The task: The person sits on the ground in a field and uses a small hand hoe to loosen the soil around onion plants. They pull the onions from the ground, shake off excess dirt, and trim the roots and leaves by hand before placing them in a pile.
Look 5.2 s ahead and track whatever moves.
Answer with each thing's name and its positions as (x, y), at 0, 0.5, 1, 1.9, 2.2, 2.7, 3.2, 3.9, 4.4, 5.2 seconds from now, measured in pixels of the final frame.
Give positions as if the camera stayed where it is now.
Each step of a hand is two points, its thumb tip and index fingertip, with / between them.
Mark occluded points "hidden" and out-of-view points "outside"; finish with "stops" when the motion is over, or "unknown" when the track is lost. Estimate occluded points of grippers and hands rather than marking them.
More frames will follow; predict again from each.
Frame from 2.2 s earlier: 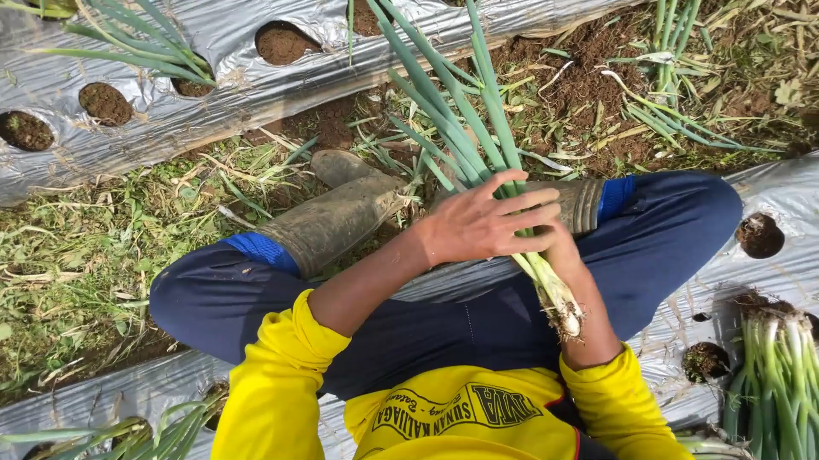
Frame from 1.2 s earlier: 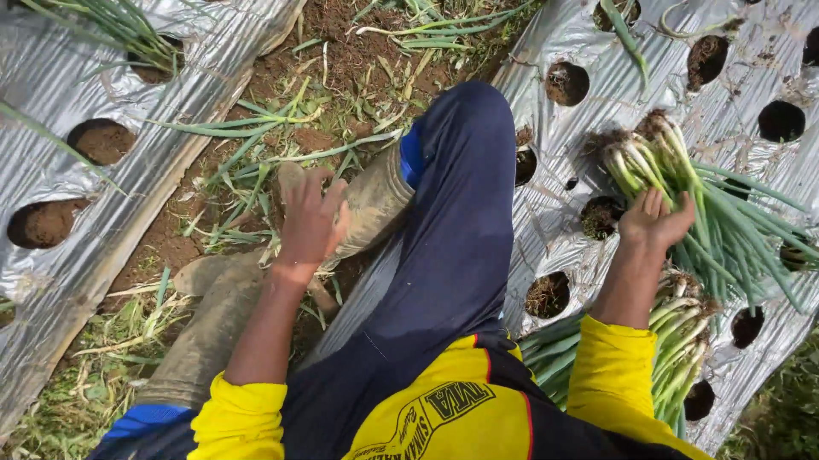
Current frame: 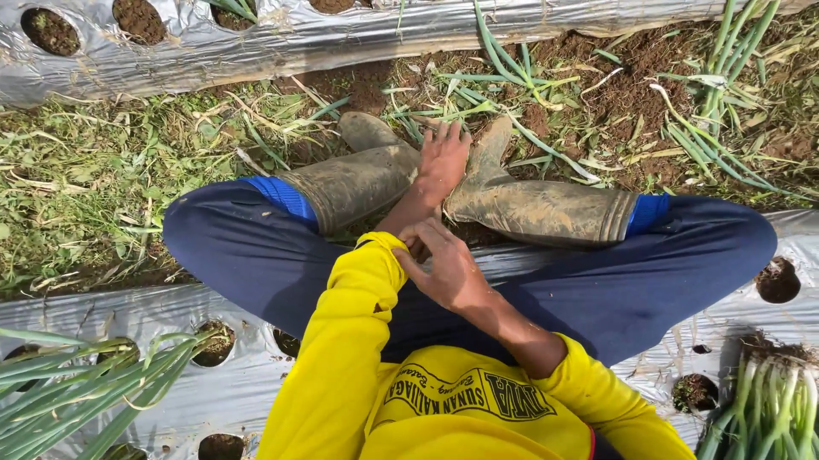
curved hand sickle with wooden handle: (442, 215) (442, 215) (442, 215) (442, 215) (442, 215) (442, 215) (442, 215) (442, 215) (439, 194) (450, 167)
left hand: (458, 159)/(461, 139) (462, 142)/(464, 123) (471, 143)/(471, 124) (450, 108)/(449, 96) (526, 280)/(518, 255) (511, 259)/(508, 249) (452, 183)/(459, 174) (395, 161)/(397, 145) (373, 142)/(366, 120) (359, 136)/(354, 118)
right hand: (398, 258)/(404, 243) (414, 255)/(414, 240) (404, 246)/(411, 232) (432, 205)/(433, 192) (436, 141)/(434, 136) (431, 133)/(429, 130) (361, 242)/(363, 232) (450, 189)/(451, 191) (427, 231)/(445, 226) (440, 188)/(442, 199)

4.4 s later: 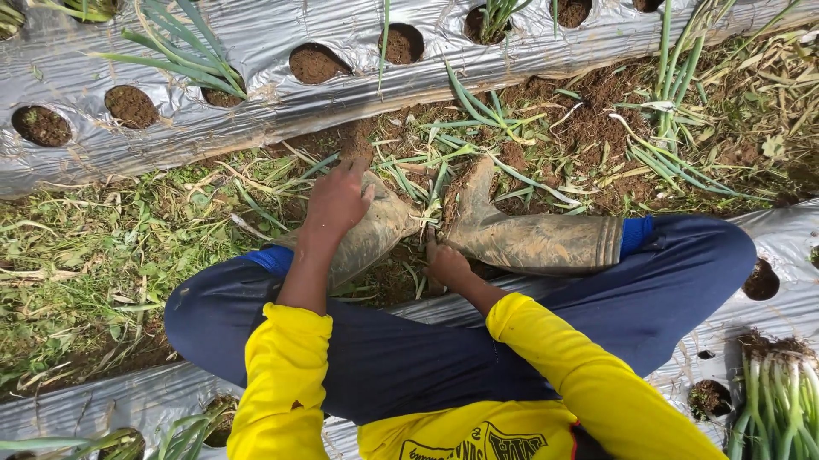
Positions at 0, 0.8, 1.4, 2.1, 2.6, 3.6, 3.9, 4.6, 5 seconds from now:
curved hand sickle with wooden handle: (431, 233) (447, 214) (525, 173) (556, 91) (480, 113) (476, 118) (476, 120) (463, 134) (453, 133)
left hand: (370, 187)/(362, 168) (360, 181)/(355, 166) (253, 138)/(250, 123) (348, 57)/(356, 56) outside outside outside outside outside
right hand: (424, 269)/(440, 262) (433, 227)/(435, 237) (542, 193)/(552, 176) (593, 135)/(598, 129) (517, 157)/(520, 154) (507, 160)/(508, 157) (509, 159)/(503, 156) (492, 161)/(474, 164) (486, 159)/(469, 162)

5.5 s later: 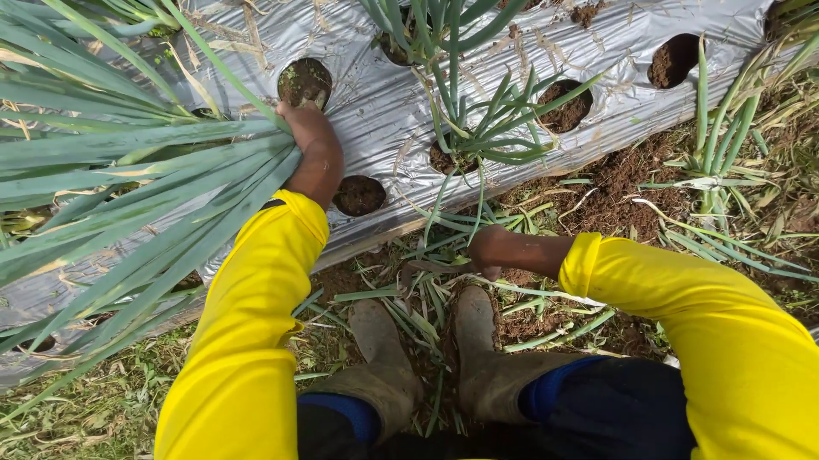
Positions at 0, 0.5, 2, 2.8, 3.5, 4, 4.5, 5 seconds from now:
curved hand sickle with wooden handle: (448, 268) (444, 265) (436, 280) (443, 285) (459, 255) (515, 261) (482, 291) (488, 293)
long leafy green onion clump with roots: (198, 164) (170, 164) (126, 197) (93, 144) (62, 262) (197, 300) (230, 356) (255, 365)
left hand: (307, 126)/(304, 109) (297, 120)/(292, 115) (271, 125)/(256, 116) (216, 115)/(215, 113) (191, 183)/(182, 172) (332, 261)/(334, 249) (342, 322)/(336, 300) (356, 310)/(342, 290)
right hand: (498, 268)/(487, 264) (491, 262)/(491, 259) (482, 275)/(485, 275) (485, 275)/(490, 276) (521, 252)/(480, 255) (598, 277)/(540, 261) (553, 317)/(508, 294) (561, 315)/(516, 296)

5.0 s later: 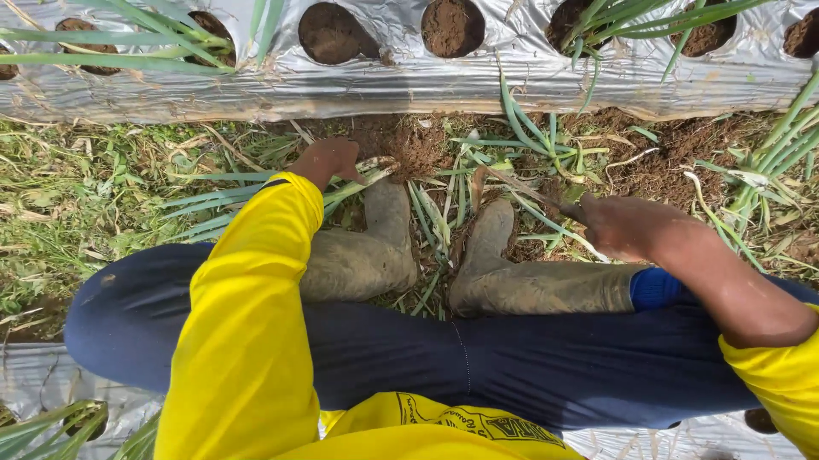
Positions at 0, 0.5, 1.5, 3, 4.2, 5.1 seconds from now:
curved hand sickle with wooden handle: (527, 192) (530, 159) (435, 156) (449, 152) (449, 161) (478, 127)
long leafy green onion clump with roots: (250, 198) (243, 182) (218, 127) (240, 131) (238, 144) (238, 138)
left hand: (359, 186)/(346, 163) (358, 188)/(350, 171) (358, 119)/(354, 127) (370, 119)/(370, 119) stops
right hand: (596, 227)/(553, 202) (586, 218)/(587, 205) (441, 208)/(453, 208) (442, 191)/(444, 203) (436, 192)/(437, 198) (462, 185)/(465, 186)

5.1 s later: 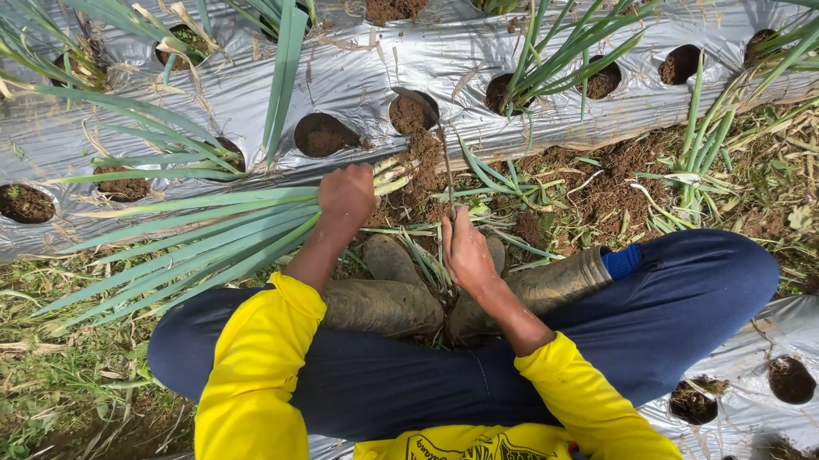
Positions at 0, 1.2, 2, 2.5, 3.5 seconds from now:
curved hand sickle with wooden handle: (449, 179) (437, 201) (431, 201) (494, 142) (464, 199)
long leafy green onion clump with roots: (250, 224) (247, 208) (247, 214) (247, 221) (326, 229)
left hand: (363, 188)/(364, 188) (371, 195)/(366, 185) (362, 196)/(362, 199) (360, 190)/(358, 191) (388, 198)/(365, 189)
right hand: (447, 227)/(449, 228) (436, 238)/(437, 244) (436, 250)/(439, 247) (460, 209)/(460, 201) (454, 230)/(452, 244)

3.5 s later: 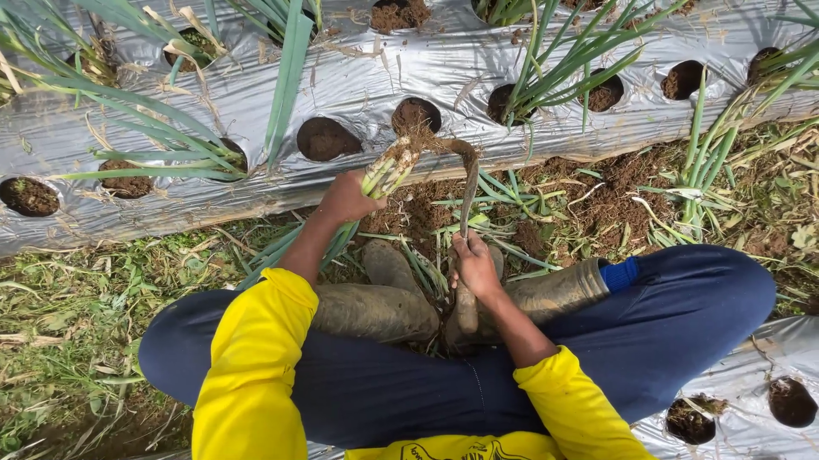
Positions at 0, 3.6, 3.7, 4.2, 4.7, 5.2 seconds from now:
curved hand sickle with wooden handle: (467, 204) (433, 277) (433, 277) (436, 271) (462, 216) (428, 208)
long leafy green onion clump with roots: (330, 233) (265, 223) (263, 222) (272, 224) (246, 216) (247, 231)
left hand: (391, 203)/(370, 194) (368, 202)/(372, 163) (367, 199)/(370, 160) (365, 194)/(366, 160) (341, 185)/(349, 161) (341, 188)/(342, 194)
right hand: (457, 236)/(454, 249) (529, 124)/(524, 132) (459, 205)/(468, 201) (438, 291)/(443, 288) (459, 248)/(464, 252) (438, 238)/(446, 239)

